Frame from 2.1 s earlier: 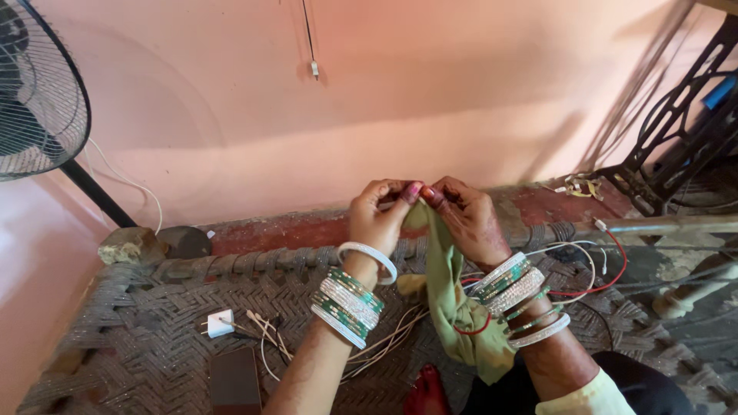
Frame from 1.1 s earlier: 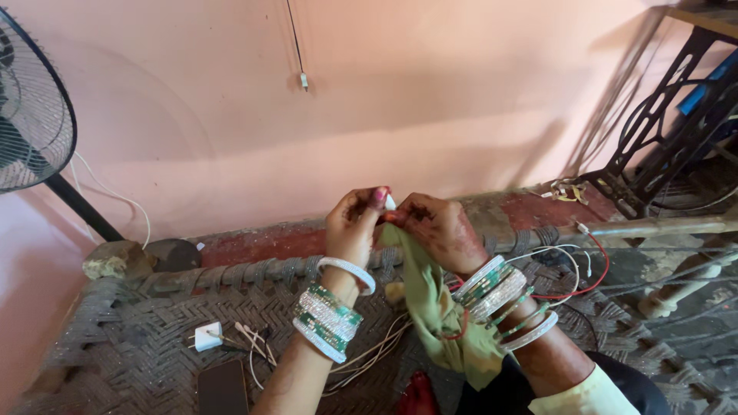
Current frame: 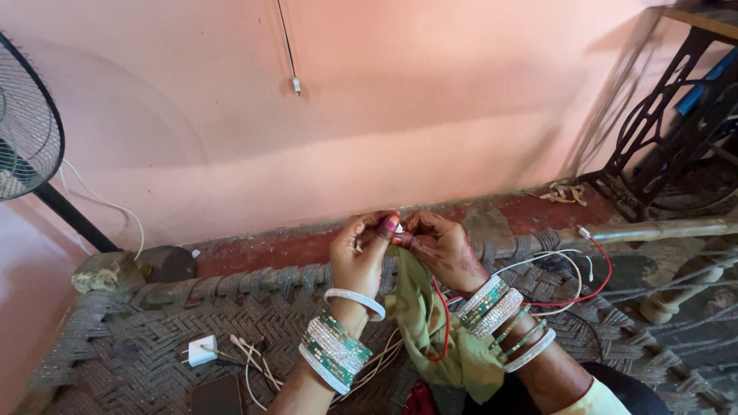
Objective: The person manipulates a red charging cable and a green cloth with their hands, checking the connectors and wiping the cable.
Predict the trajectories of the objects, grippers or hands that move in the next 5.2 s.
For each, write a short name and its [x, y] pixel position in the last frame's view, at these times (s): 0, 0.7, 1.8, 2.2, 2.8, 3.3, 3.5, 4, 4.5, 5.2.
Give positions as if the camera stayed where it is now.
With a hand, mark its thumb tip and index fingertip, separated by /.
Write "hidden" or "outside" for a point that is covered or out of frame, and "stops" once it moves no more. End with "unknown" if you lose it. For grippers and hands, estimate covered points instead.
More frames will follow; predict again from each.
red charging cable: [447, 320] [435, 334] [437, 332] [440, 328] [440, 331] [437, 334] [432, 330] [431, 330] [430, 337] [431, 340]
left hand: [391, 224]/[390, 214] [394, 222]/[394, 216] [397, 223]/[396, 214] [390, 228]/[390, 219] [394, 236]/[394, 226] [392, 238]/[393, 229] [379, 230]/[376, 220] [370, 227]/[367, 217] [383, 235]/[383, 227] [390, 240]/[385, 228]
right hand: [399, 238]/[403, 236] [395, 248]/[399, 241] [399, 243]/[404, 242] [401, 242]/[406, 239] [403, 248]/[406, 242] [401, 250]/[404, 245] [401, 258]/[403, 252] [398, 257]/[403, 251] [401, 264]/[397, 250] [398, 255]/[397, 250]

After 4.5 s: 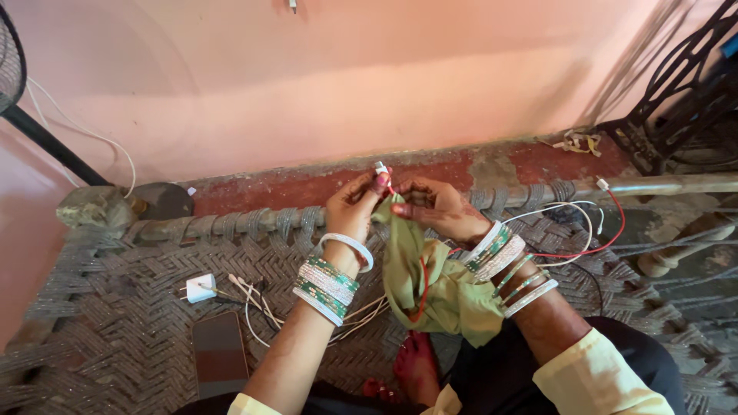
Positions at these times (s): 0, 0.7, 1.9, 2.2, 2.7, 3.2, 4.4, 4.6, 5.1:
left hand: [382, 181]/[383, 173] [390, 187]/[385, 174] [392, 186]/[389, 172] [370, 177]/[367, 163] [384, 182]/[382, 168] [378, 176]/[375, 165] [389, 183]/[399, 190] [387, 180]/[394, 188] [376, 175]/[388, 178]

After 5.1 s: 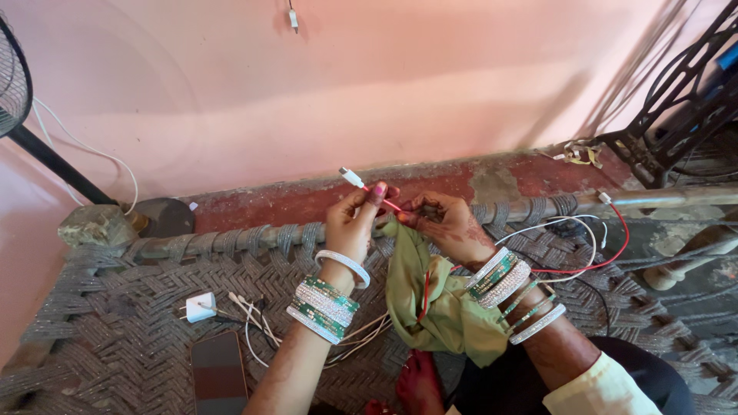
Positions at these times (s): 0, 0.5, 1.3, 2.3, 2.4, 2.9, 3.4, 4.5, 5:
left hand: [378, 190]/[390, 192] [388, 194]/[397, 196] [381, 188]/[397, 188] [375, 186]/[393, 191] [374, 186]/[392, 193] [396, 199]/[408, 206] [375, 188]/[393, 198] [392, 199]/[407, 205] [371, 189]/[386, 194]
right hand: [404, 219]/[407, 217] [404, 220]/[403, 215] [403, 220]/[399, 214] [402, 225]/[404, 222] [402, 226]/[404, 222] [407, 223]/[404, 215] [403, 237]/[398, 221] [405, 225]/[404, 218] [405, 226]/[404, 220]

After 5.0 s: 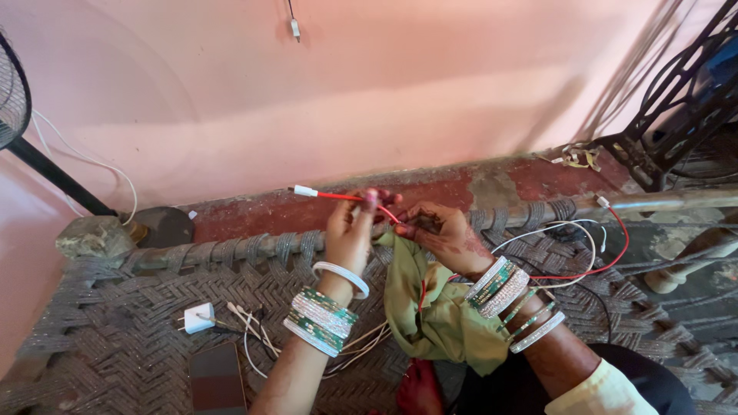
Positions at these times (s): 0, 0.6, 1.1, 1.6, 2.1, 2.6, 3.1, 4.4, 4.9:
left hand: [369, 194]/[384, 200] [396, 207]/[406, 210] [380, 197]/[391, 199] [393, 204]/[400, 205] [394, 203]/[400, 206] [394, 204]/[403, 202] [394, 204]/[403, 203] [395, 203]/[397, 212] [386, 203]/[389, 208]
right hand: [403, 231]/[402, 225] [406, 228]/[405, 221] [405, 231]/[404, 223] [407, 230]/[406, 224] [409, 229]/[408, 223] [410, 230]/[410, 223] [410, 229]/[410, 222] [411, 226]/[421, 214] [401, 228]/[411, 217]

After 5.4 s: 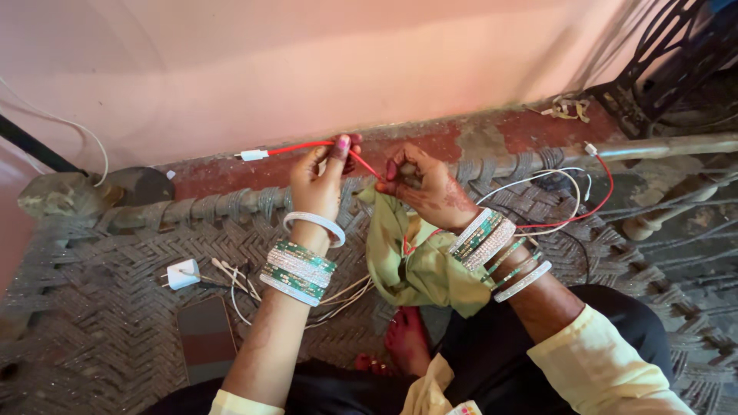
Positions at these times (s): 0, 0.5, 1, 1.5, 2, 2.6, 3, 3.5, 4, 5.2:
left hand: [342, 143]/[352, 140] [358, 151]/[365, 149] [367, 155]/[372, 158] [387, 153]/[390, 155] [376, 157]/[380, 152] [337, 153]/[346, 148] [369, 153]/[376, 151] [372, 154]/[377, 153] [388, 158]/[389, 156] [370, 149]/[380, 154]
right hand: [384, 188]/[394, 173] [390, 185]/[399, 172] [383, 187]/[391, 173] [401, 179]/[413, 163] [398, 183]/[406, 168] [378, 183]/[388, 167] [396, 182]/[408, 167] [396, 182]/[408, 169] [401, 179]/[413, 165] [393, 185]/[402, 174]

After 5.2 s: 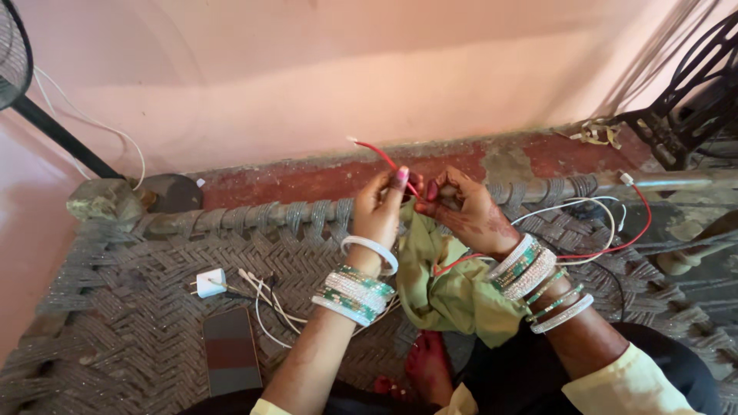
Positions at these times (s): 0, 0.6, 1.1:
left hand: [402, 172]/[411, 177] [359, 168]/[373, 171] [337, 167]/[354, 173]
right hand: [423, 208]/[433, 197] [419, 216]/[429, 202] [408, 227]/[413, 212]

